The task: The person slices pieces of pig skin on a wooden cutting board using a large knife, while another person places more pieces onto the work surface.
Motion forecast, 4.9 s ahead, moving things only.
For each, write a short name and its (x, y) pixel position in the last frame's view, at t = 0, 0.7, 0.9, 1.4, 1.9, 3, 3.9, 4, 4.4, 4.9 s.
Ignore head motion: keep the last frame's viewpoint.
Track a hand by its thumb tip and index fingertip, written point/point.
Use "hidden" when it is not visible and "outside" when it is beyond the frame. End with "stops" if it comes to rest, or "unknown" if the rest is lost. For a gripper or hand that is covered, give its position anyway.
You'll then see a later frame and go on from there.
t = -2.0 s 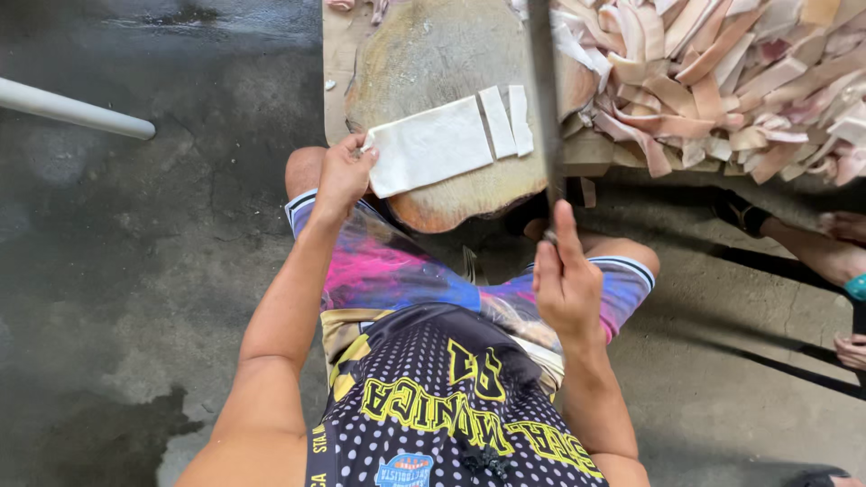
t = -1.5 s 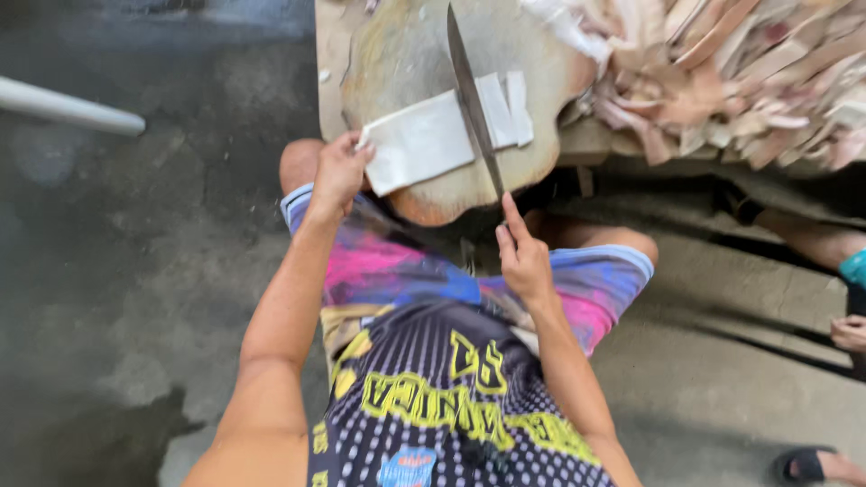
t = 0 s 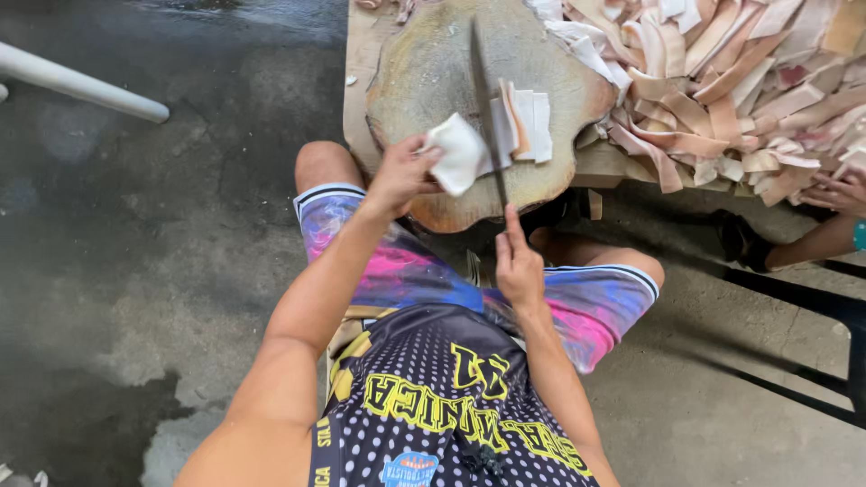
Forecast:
large knife: (490, 124) (531, 133) (644, 158) (524, 121) (461, 144) (501, 139) (572, 161) (557, 163) (568, 162) (575, 174)
white rectangular pig skin piece: (456, 152) (474, 171) (476, 171) (463, 167) (455, 172) (464, 150) (470, 181) (474, 185) (574, 72) hidden
left hand: (437, 152)/(441, 144) (442, 160)/(439, 160) (442, 160)/(440, 162) (433, 155)/(434, 157) (434, 155)/(433, 161) (443, 149)/(445, 136) (447, 177)/(480, 153) (462, 171)/(470, 157) (559, 106)/(560, 75) outside
right hand: (500, 236)/(511, 204) (528, 264)/(549, 224) (571, 306)/(616, 295) (526, 256)/(541, 215) (484, 265)/(488, 232) (503, 267)/(515, 233) (553, 256)/(577, 226) (548, 253)/(568, 222) (557, 245)/(574, 216) (568, 254)/(583, 225)

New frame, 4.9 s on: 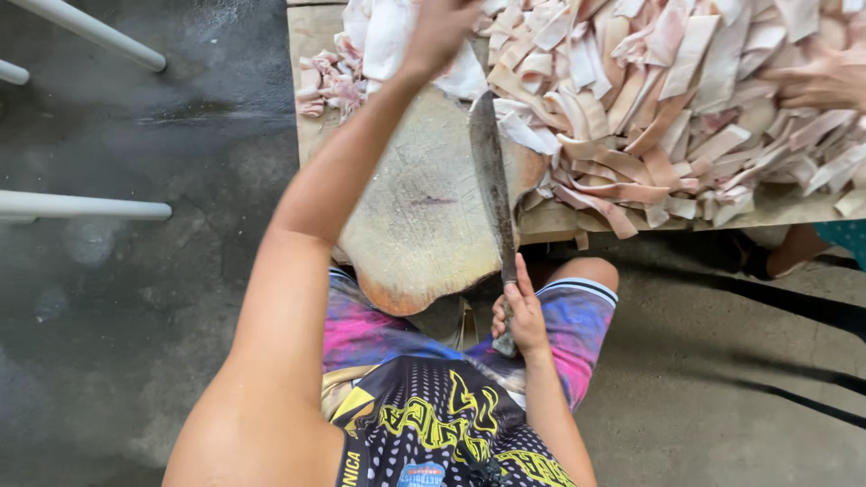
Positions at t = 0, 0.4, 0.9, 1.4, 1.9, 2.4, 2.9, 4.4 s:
large knife: (497, 210) (491, 201) (490, 190) (477, 203) (473, 209) (456, 201) (413, 205) (439, 181)
white pig skin piece with small red patch: (392, 41) (409, 47) (440, 30) (384, 206) (397, 191) (382, 241) (380, 247) (382, 220)
left hand: (480, 4)/outside (399, 52)/(366, 50) (447, 2)/(442, 2) (349, 199)/(355, 182) (391, 191)/(395, 178) (329, 259)/(318, 232) (350, 238)/(340, 216) (353, 202)/(349, 191)
right hand: (506, 287)/(518, 255) (501, 285)/(514, 254) (497, 273)/(511, 242) (487, 281)/(498, 250) (487, 287)/(500, 254) (466, 297)/(481, 262) (443, 302)/(448, 267) (460, 292)/(467, 254)

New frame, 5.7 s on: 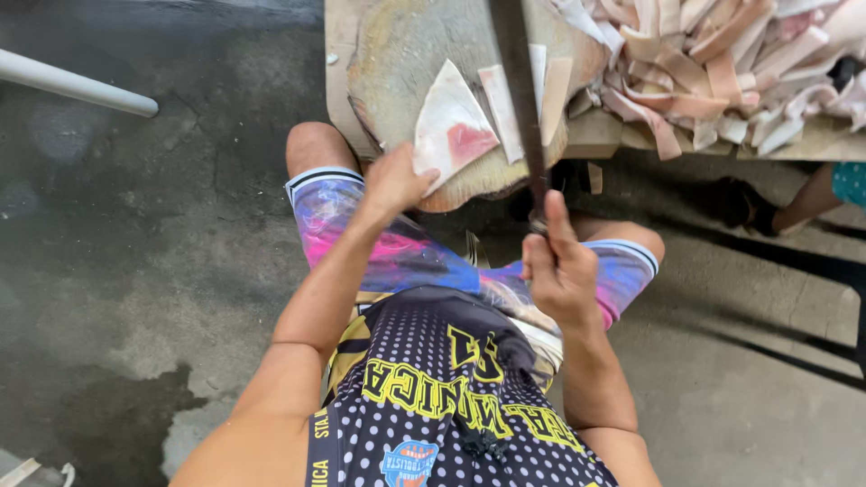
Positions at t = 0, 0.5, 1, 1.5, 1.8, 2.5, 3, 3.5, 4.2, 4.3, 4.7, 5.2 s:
large knife: (524, 101) (473, 115) (622, 117) (517, 101) (487, 118) (546, 113) (510, 120) (630, 147) (548, 159) stops
white pig skin piece with small red patch: (451, 131) (443, 139) (451, 135) (441, 146) (440, 146) (446, 146) (446, 143) (511, 127) (487, 129) (486, 131) (474, 144) (474, 146)
left hand: (436, 173)/(415, 154) (411, 154)/(409, 147) (419, 151)/(426, 141) (417, 154)/(418, 147) (413, 152)/(412, 146) (401, 159)/(401, 146) (427, 160)/(441, 130) (471, 124)/(557, 135) (490, 141)/(495, 124) (489, 132)/(501, 118) (450, 164)/(496, 126) (466, 147)/(474, 130)
right hand: (531, 236)/(552, 190) (490, 232)/(499, 195) (550, 266)/(598, 247) (517, 228)/(533, 186) (494, 244)/(511, 213) (514, 251)/(542, 231) (505, 241)/(520, 203) (575, 239)/(605, 217) (543, 246)/(562, 214) (539, 249)/(557, 217) (542, 244)/(556, 213) (541, 241)/(554, 210)

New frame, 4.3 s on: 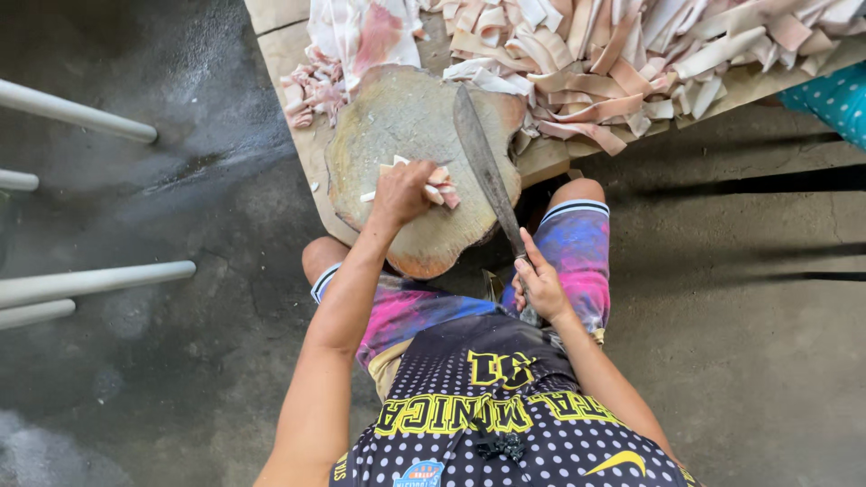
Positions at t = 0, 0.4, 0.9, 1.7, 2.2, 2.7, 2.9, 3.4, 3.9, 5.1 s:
large knife: (490, 187) (488, 185) (488, 187) (482, 186) (472, 190) (473, 175) (470, 173) (494, 202) (469, 189) (419, 174)
white pig skin piece with small red patch: (428, 184) (427, 197) (427, 198) (444, 161) hidden hidden hidden hidden hidden hidden
pig skin piece with large pink patch: (368, 37) (368, 37) (368, 37) (368, 37) (368, 37) (368, 35) (368, 41) (396, 100) (411, 195) (388, 189)
left hand: (430, 184)/(434, 169) (413, 221)/(438, 175) (420, 202)/(420, 186) (462, 164)/(444, 129) (519, 74)/(498, 22) (356, 15)/(339, 19) (361, 9)/(341, 10) (377, 156)/(356, 113) (369, 182)/(362, 180) (352, 213)/(340, 196)
right hand: (518, 266)/(524, 231) (518, 260)/(521, 227) (516, 258)/(520, 225) (509, 256)/(511, 223) (500, 258)/(504, 226) (506, 249)/(507, 221) (505, 247)/(506, 220) (509, 246)/(508, 218) (488, 257)/(496, 225) (467, 260)/(463, 229)

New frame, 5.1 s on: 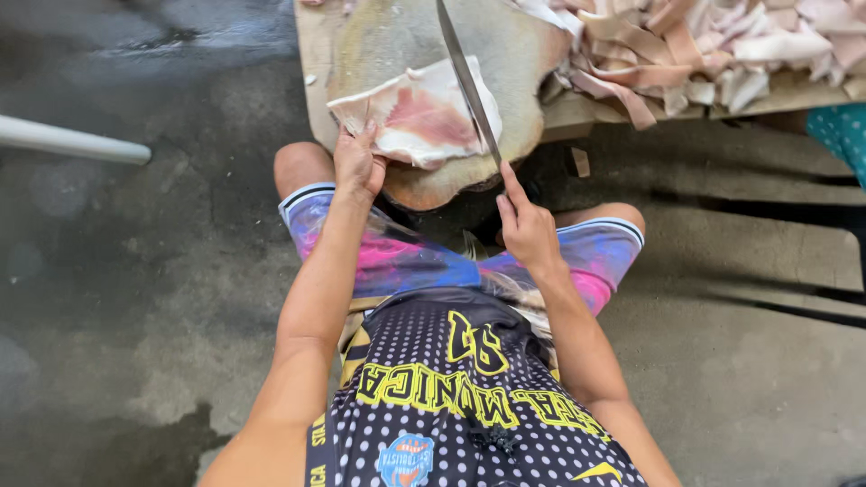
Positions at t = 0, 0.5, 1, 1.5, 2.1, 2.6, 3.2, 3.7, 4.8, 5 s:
large knife: (474, 101) (498, 101) (568, 106) (477, 100) (458, 135) (643, 117) (497, 120) (430, 114) (583, 114) (438, 124)
pig skin piece with large pink patch: (419, 118) (412, 126) (418, 132) (405, 129) (414, 142) (430, 134) (408, 117) (419, 142) (431, 129) (431, 132)
left hand: (376, 134)/(365, 113) (366, 127)/(356, 106) (374, 128)/(365, 108) (375, 128)/(365, 105) (383, 132)/(374, 111) (407, 136)/(404, 119) (388, 102)/(391, 87) (391, 158)/(385, 152) (406, 142)/(410, 144) (403, 141)/(405, 144)
right hand: (502, 210)/(507, 174) (504, 225)/(523, 190) (545, 226)/(574, 182) (512, 222)/(521, 182) (490, 234)/(492, 199) (555, 245)/(591, 215) (514, 221)/(524, 186) (470, 225)/(474, 189) (536, 230)/(561, 190) (479, 232)/(487, 197)

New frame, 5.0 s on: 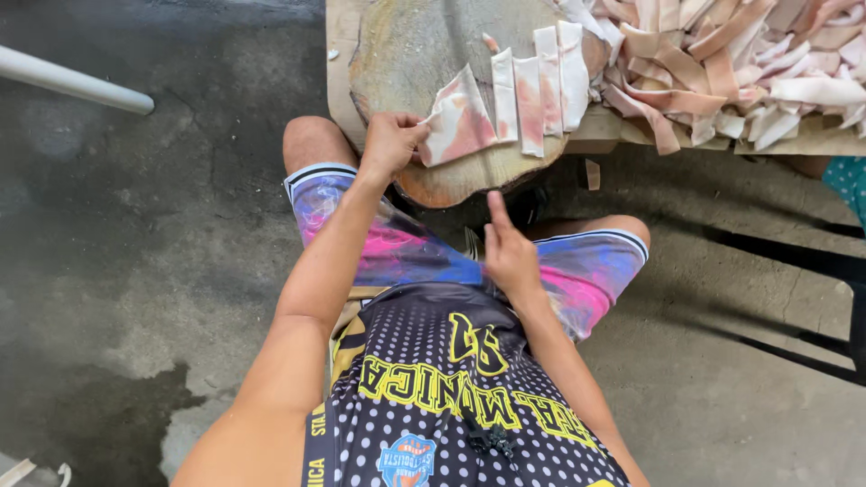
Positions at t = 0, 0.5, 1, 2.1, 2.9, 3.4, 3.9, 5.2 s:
large knife: (471, 115) (488, 109) (495, 114) (499, 123) (495, 106) (480, 105) (551, 97) (529, 117)
pig skin piece with large pink patch: (457, 122) (451, 134) (458, 151) (462, 144) (458, 130) (455, 134) (450, 120) (444, 124)
left hand: (426, 127)/(428, 130) (435, 121)/(437, 125) (400, 125)/(409, 120) (462, 131)/(466, 117) (449, 107)/(446, 90) (426, 122)/(416, 105) (416, 116)/(416, 116) (424, 114)/(420, 103)
right hand: (495, 231)/(509, 197) (507, 217)/(520, 179) (508, 220)/(524, 183) (509, 221)/(525, 184) (507, 216)/(524, 178) (496, 224)/(509, 187) (520, 231)/(545, 191) (520, 251)/(543, 212)

